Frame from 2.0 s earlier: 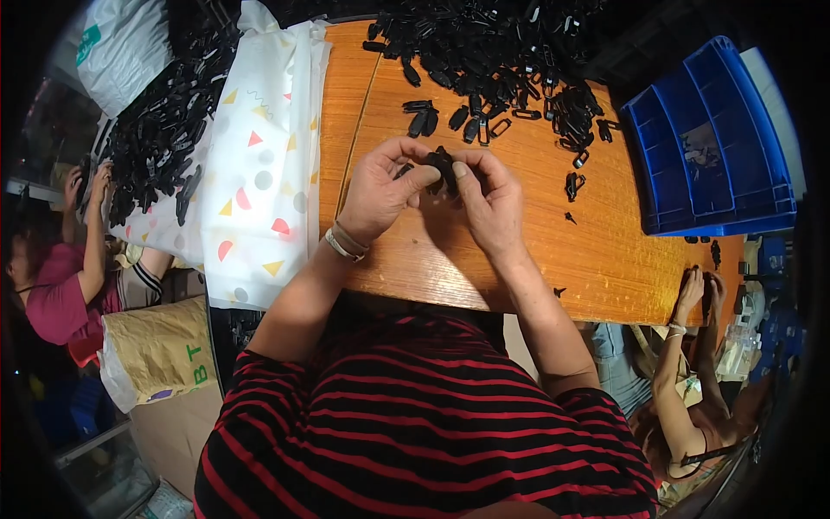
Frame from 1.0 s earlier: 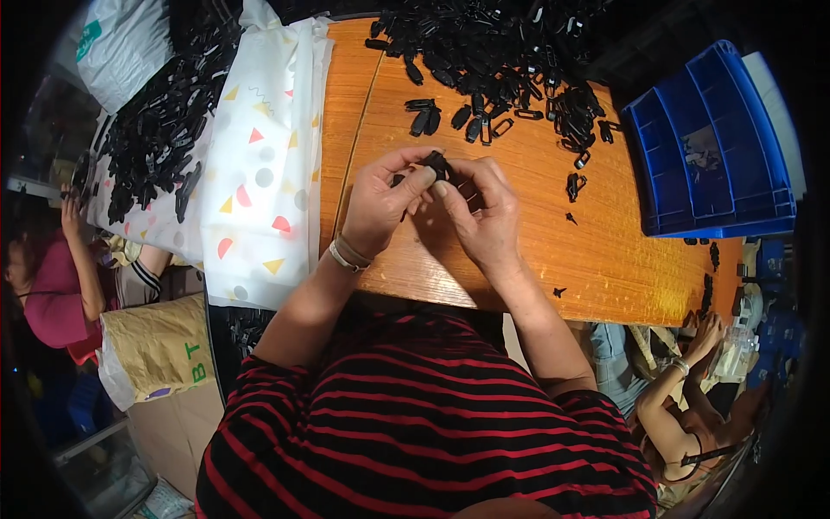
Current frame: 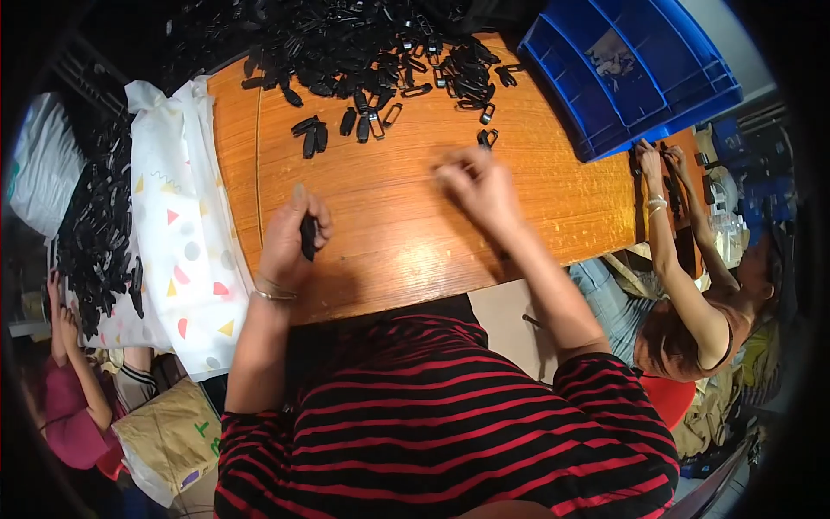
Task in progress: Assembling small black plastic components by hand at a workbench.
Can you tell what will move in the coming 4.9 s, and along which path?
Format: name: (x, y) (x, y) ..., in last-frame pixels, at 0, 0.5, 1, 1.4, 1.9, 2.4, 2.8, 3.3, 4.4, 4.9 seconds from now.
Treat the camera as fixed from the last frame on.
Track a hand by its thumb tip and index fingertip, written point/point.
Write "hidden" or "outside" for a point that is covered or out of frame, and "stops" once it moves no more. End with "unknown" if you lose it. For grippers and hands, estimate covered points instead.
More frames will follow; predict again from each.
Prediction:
black plastic buckle body: (309, 143) (308, 149) (306, 154) (306, 159) (303, 166) (328, 163) (327, 167) (331, 185) hidden hidden
black plastic buckle frame: (482, 139) (458, 136) (430, 152) (430, 159) (426, 148) (350, 160) (336, 171) (336, 194) hidden hidden
black plastic buckle frame: (492, 136) (492, 136) (492, 136) (492, 136) (492, 136) (492, 136) (492, 136) (492, 136) (419, 161) (396, 185)
left hand: (301, 185)/(316, 213) (304, 154)/(314, 141) (299, 153)/(311, 140) (297, 160)/(302, 150) (307, 170)/(301, 157) (328, 167)/(330, 152) (331, 178)/(329, 158) (338, 192)/(340, 165) (265, 405)/(267, 393) (321, 135)/(309, 136)
right hand: (440, 173)/(447, 161) (459, 140)/(464, 129) (436, 143)/(432, 134) (443, 157)/(434, 144) (436, 151)/(437, 134) (366, 171)/(368, 152) (352, 182)/(355, 163) (353, 196)/(359, 165) (434, 163)/(428, 155) (410, 184)/(405, 172)

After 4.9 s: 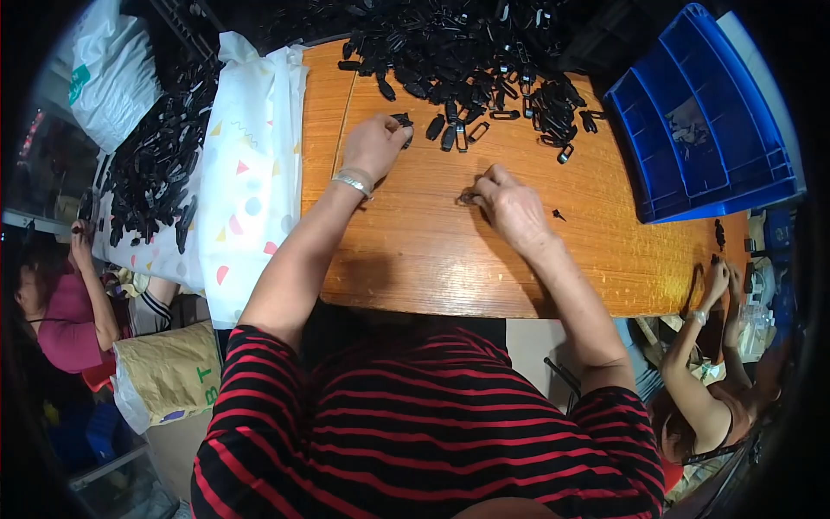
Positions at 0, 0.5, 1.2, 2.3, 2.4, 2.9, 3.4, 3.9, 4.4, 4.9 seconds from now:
black plastic buckle body: (406, 135) (423, 150) (431, 167) hidden hidden hidden hidden hidden hidden hidden
black plastic buckle body: (447, 138) (447, 138) (447, 138) (447, 138) (451, 137) (438, 152) (423, 168) (421, 170) (422, 168) (416, 181)
black plastic buckle frame: (467, 199) (456, 205) (452, 167) hidden hidden hidden hidden hidden hidden hidden
black plastic buckle frame: (462, 138) (462, 138) (462, 138) (462, 138) (462, 138) (449, 163) (440, 165) (436, 161) (439, 171) (433, 190)
left hand: (405, 132)/(393, 130) (421, 155)/(416, 143) (428, 169)/(431, 155) (441, 158)/(440, 171) (446, 146)/(444, 146) (436, 165)/(435, 155) (422, 176)/(423, 163) (415, 174)/(417, 155) (418, 177)/(421, 157) (421, 188)/(425, 169)
right hand: (478, 201)/(476, 189) (465, 203)/(462, 197) (453, 179)/(458, 163) (446, 190)/(455, 175) (466, 160)/(472, 150) (468, 163)/(463, 150) (440, 177)/(435, 155) (437, 176)/(437, 152) (441, 181)/(444, 164) (428, 200)/(435, 181)

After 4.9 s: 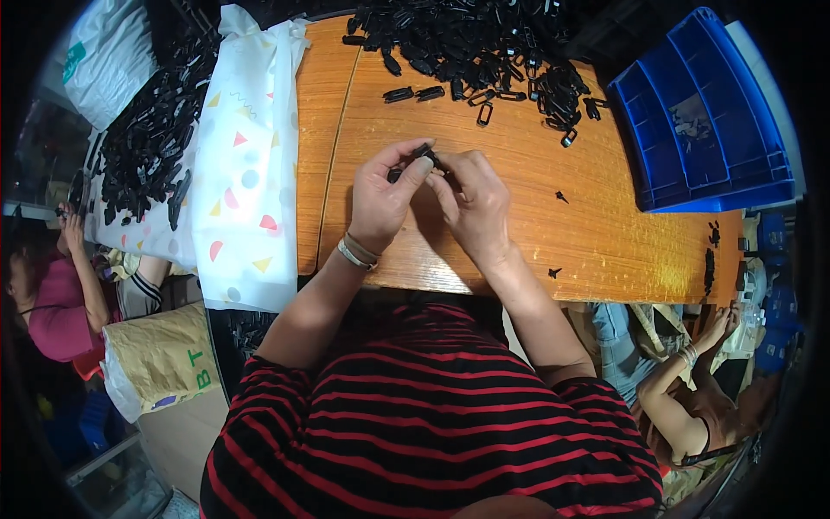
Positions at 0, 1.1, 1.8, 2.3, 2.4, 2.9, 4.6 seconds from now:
black plastic buckle body: (397, 95) (397, 95) (397, 95) (397, 95) (397, 95) (397, 95) (420, 149)
black plastic buckle body: (429, 93) (429, 93) (456, 126) (461, 144) (462, 144) (459, 159) hidden
black plastic buckle frame: (484, 113) hidden (479, 165) (483, 151) (475, 151) (469, 171) hidden
left hand: (426, 163)/(430, 145) (325, 229)/(322, 217) (440, 135)/(441, 123) (455, 151)/(456, 139) (455, 152)/(458, 140) (455, 168)/(458, 152) (429, 156)/(421, 139)
right hand: (432, 176)/(440, 157) (470, 119)/(492, 109) (479, 171)/(486, 166) (478, 161)/(488, 150) (472, 161)/(480, 149) (459, 178)/(467, 167) (440, 150)/(442, 134)

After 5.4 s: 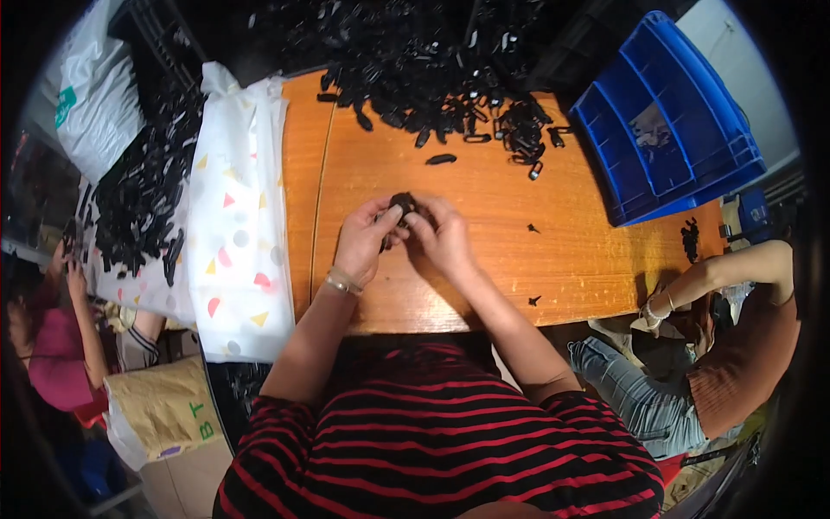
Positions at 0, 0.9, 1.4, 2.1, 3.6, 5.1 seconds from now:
left hand: (397, 207)/(401, 201) (400, 218)/(404, 203) (404, 200)/(413, 217) (377, 126)/(364, 123) (387, 217)/(394, 200) (434, 119)/(427, 90)
right hand: (412, 215)/(412, 199) (407, 229)/(410, 212) (394, 230)/(406, 204) (436, 190)/(445, 180) (389, 231)/(407, 199) (473, 144)/(477, 129)

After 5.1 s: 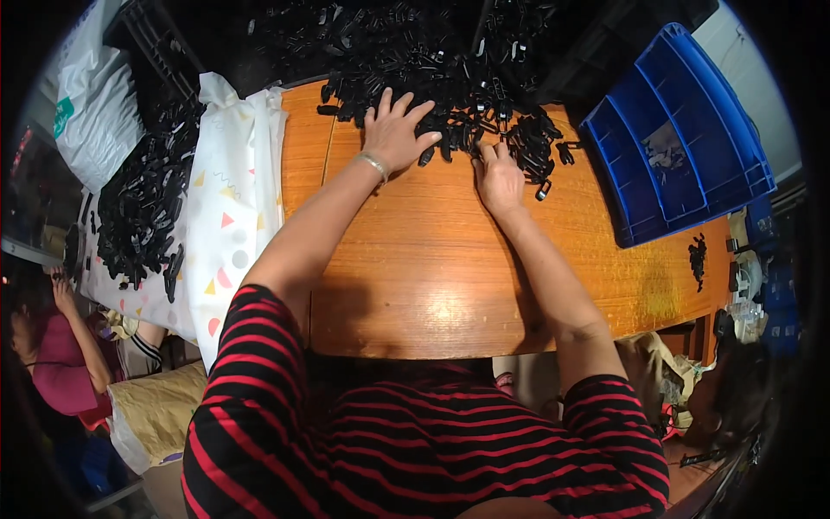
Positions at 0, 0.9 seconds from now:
bunch of black plastic buckle parts: (399, 119) (403, 209)
left hand: (436, 134)/(429, 102) (389, 208)/(391, 192)
right hand: (476, 160)/(481, 144) (459, 228)/(459, 211)

